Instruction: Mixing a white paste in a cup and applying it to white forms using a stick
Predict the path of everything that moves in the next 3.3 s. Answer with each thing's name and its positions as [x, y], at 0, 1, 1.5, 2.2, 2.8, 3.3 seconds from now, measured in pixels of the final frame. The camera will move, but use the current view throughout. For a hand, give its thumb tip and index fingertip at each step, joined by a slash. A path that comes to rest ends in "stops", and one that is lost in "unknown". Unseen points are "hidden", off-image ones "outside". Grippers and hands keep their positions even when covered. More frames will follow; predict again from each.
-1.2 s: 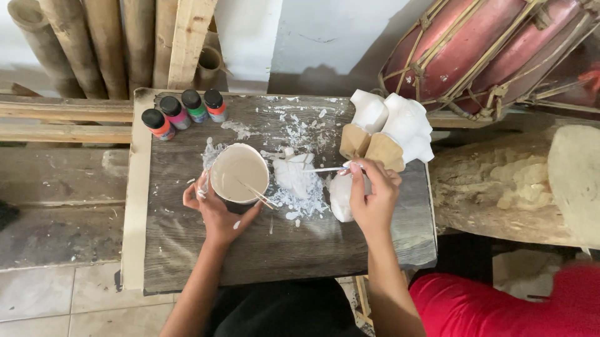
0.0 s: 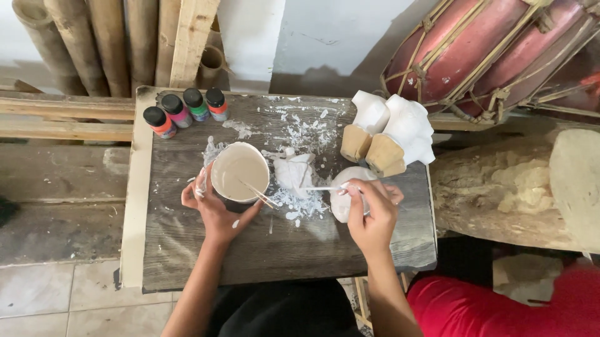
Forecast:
thin white applicator stick: [322, 188] [321, 181] [315, 150] [313, 151] [321, 154] [329, 159]
right hand: [353, 187]/[346, 187] [348, 172]/[341, 175] [338, 139]/[332, 142] [336, 140]/[331, 144] [343, 143]/[336, 145] [356, 151]/[345, 155]

